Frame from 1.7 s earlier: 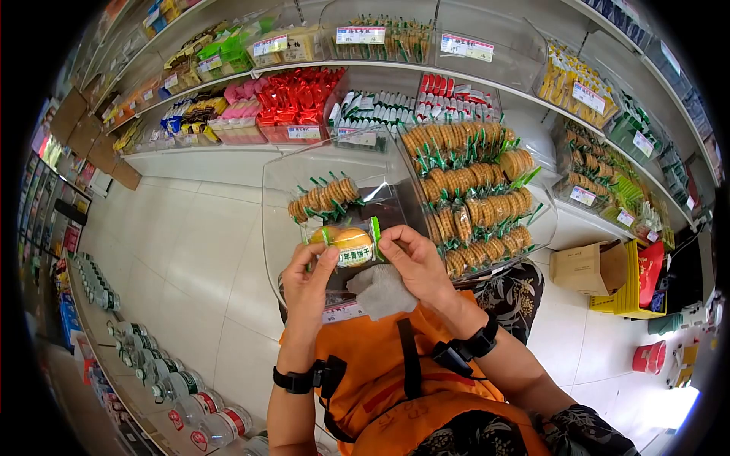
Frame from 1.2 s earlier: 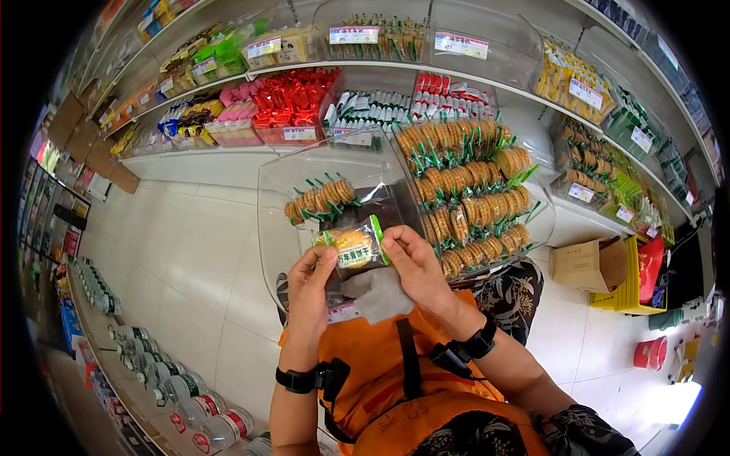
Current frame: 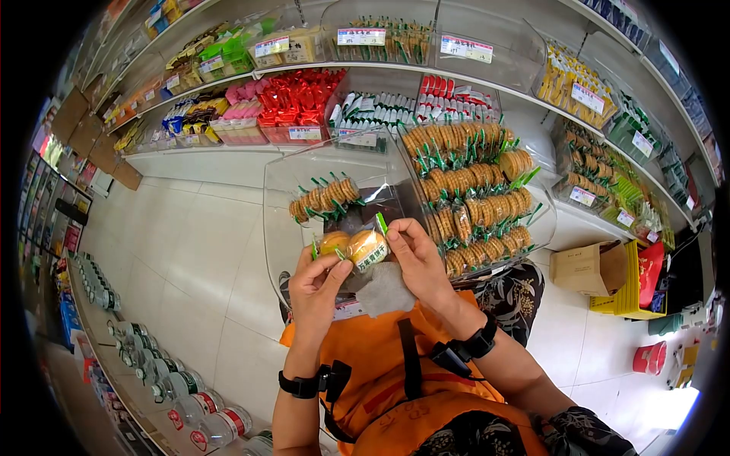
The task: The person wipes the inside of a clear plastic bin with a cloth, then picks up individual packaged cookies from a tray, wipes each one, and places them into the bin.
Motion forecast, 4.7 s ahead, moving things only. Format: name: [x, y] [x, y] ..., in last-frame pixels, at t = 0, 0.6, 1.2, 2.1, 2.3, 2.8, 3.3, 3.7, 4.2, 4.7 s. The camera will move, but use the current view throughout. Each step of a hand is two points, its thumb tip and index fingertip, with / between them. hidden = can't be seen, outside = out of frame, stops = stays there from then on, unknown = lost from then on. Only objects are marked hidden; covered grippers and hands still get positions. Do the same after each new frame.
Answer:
green-edged cookie packet: [366, 247] [362, 257] [346, 227] [350, 227] [352, 229] [360, 222] [363, 221] [358, 220] [359, 222] [360, 226]
green-edged cookie packet: [333, 244] [341, 244] [327, 226] [331, 230] hidden hidden hidden hidden hidden [334, 212]
left hand: [349, 266]/[346, 258] [353, 255]/[355, 260] [337, 231]/[349, 232] [345, 232]/[355, 234] [343, 231]/[352, 229] [342, 220]/[356, 220] [347, 222]/[358, 218] [343, 225]/[344, 220] [341, 225]/[346, 220] [341, 229]/[350, 220]
right hand: [391, 234]/[387, 234] [384, 238]/[380, 237] [378, 242]/[370, 240] [374, 243]/[367, 251] [378, 242]/[371, 248] [382, 251]/[380, 242] [377, 252]/[384, 239] [376, 254]/[386, 242] [375, 252]/[384, 241] [381, 247]/[383, 242]

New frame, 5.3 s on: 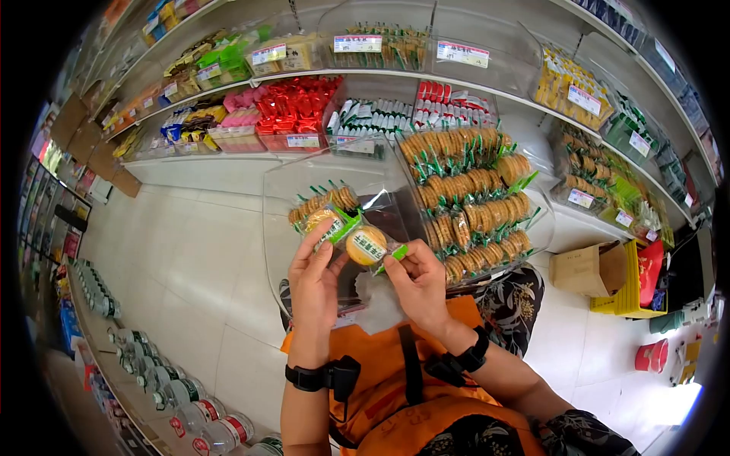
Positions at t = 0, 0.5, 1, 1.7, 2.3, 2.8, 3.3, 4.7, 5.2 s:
green-edged cookie packet: [367, 245] [363, 253] [362, 255] [363, 256] [362, 256] [362, 256] [365, 248] [348, 252] [353, 269]
green-edged cookie packet: [326, 225] [306, 218] [307, 216] [312, 220] [311, 229] [314, 229] [297, 232] [326, 244] [327, 252]
left hand: [331, 242]/[330, 220] [313, 237]/[276, 205] [316, 239]/[281, 201] [308, 253]/[288, 199] [318, 236]/[267, 203] [322, 236]/[291, 219] [299, 237]/[281, 220] [325, 255]/[338, 244] [330, 261]/[336, 262]
right hand: [386, 257]/[393, 261] [384, 263]/[392, 266] [383, 264]/[391, 267] [383, 264]/[392, 270] [384, 266]/[390, 270] [383, 266]/[391, 270] [387, 260]/[393, 263] [375, 271]/[384, 258] [380, 268]/[382, 261]

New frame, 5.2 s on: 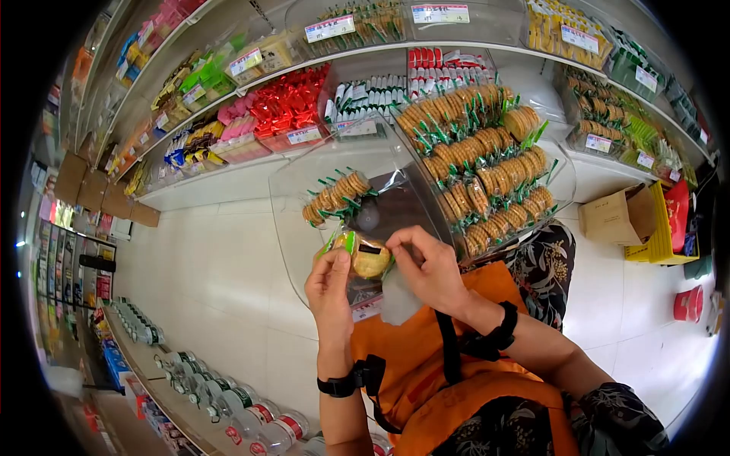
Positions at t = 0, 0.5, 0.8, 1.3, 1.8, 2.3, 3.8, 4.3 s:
green-edged cookie packet: [370, 258] [369, 257] [375, 243] [373, 227] [368, 232] stops
green-edged cookie packet: [340, 245] [341, 227] [332, 233] [355, 246] [349, 252] stops
left hand: [344, 254]/[352, 254] [355, 238]/[355, 235] [338, 241]/[338, 231] [361, 245]/[361, 245] [352, 250]/[355, 257] [350, 254]/[353, 258] stops
right hand: [397, 252]/[397, 245] [388, 255]/[390, 248] [399, 234]/[396, 240] [401, 227]/[394, 238] [397, 236]/[396, 243] [395, 236]/[393, 244] [384, 253]/[388, 232] [389, 248]/[389, 231]

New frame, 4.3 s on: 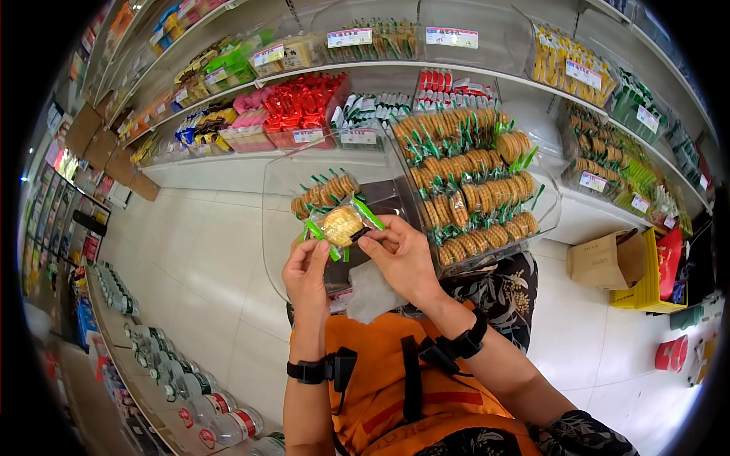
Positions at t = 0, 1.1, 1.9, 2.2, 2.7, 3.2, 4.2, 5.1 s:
green-edged cookie packet: [342, 225] [344, 225] [362, 236] [369, 231] [371, 249] [369, 245] hidden hidden
green-edged cookie packet: [321, 242] [323, 242] [314, 244] [348, 257] [355, 257] [357, 257] [378, 237] [424, 291]
bunch of green-edged cookie packets: [513, 147] [513, 147] [513, 147] [513, 147] [512, 146] [506, 147] [403, 245] [408, 250]
gray wiping cloth: [373, 292] [372, 292] [381, 297] [392, 309] [505, 199] [502, 200] [430, 250] [476, 349]
left hand: [324, 244]/[326, 245] [324, 245]/[326, 246] [303, 249]/[304, 225] [345, 251]/[341, 228] [352, 239]/[345, 219] [354, 237]/[346, 218] [372, 248]/[347, 219] [427, 306]/[375, 218]
right hand: [362, 241]/[365, 226] [365, 241]/[367, 229] [388, 228]/[387, 228] [387, 232]/[393, 229] [509, 155]/[532, 138] [507, 158]/[526, 136] [408, 302]/[391, 262] [440, 326]/[457, 226]

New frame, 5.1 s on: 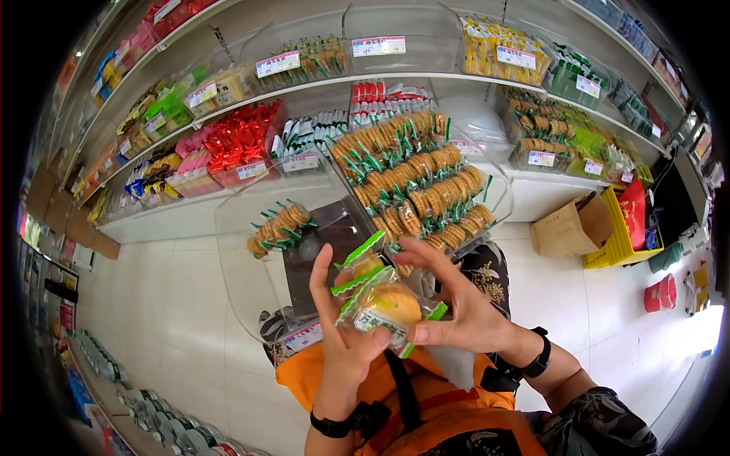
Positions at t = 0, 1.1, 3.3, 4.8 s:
green-edged cookie packet: [388, 312] [542, 234] hidden hidden
bunch of green-edged cookie packets: [365, 274] [496, 243] hidden hidden
gray wiping cloth: [453, 356] [523, 325] hidden hidden
left hand: [393, 328]/[327, 249] [380, 314]/[365, 290] [534, 207]/[503, 188] [648, 301]/[620, 269]
right hand: [410, 344]/[408, 239] [554, 251]/[510, 231] unknown

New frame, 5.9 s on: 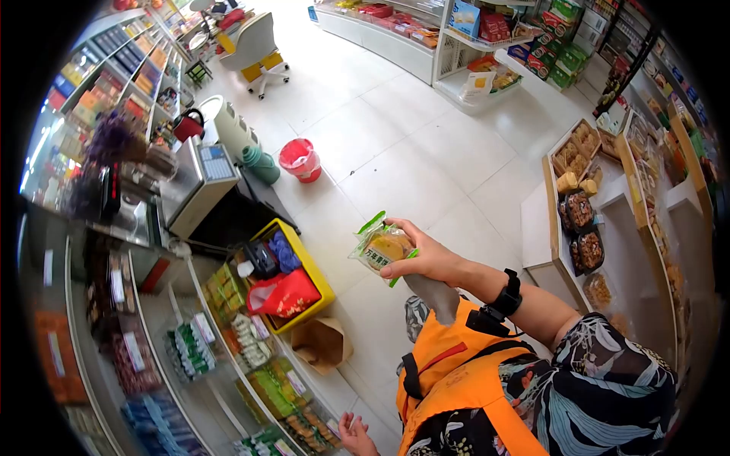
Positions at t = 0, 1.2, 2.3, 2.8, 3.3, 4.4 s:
green-edged cookie packet: [384, 251] [265, 99] hidden hidden hidden hidden
bunch of green-edged cookie packets: [379, 235] [261, 100] hidden hidden hidden hidden
gray wiping cloth: [435, 295] [280, 103] [231, 147] [290, 254] [355, 383] outside
left hand: [355, 420]/[346, 414] [236, 228]/[233, 233] [286, 175]/[282, 189] [437, 209]/[444, 224] [486, 350]/[490, 357] unknown
right hand: [384, 273]/[383, 227] [259, 96]/[267, 105] [221, 148]/[227, 155] [272, 264]/[285, 277] [347, 407]/[361, 404] outside

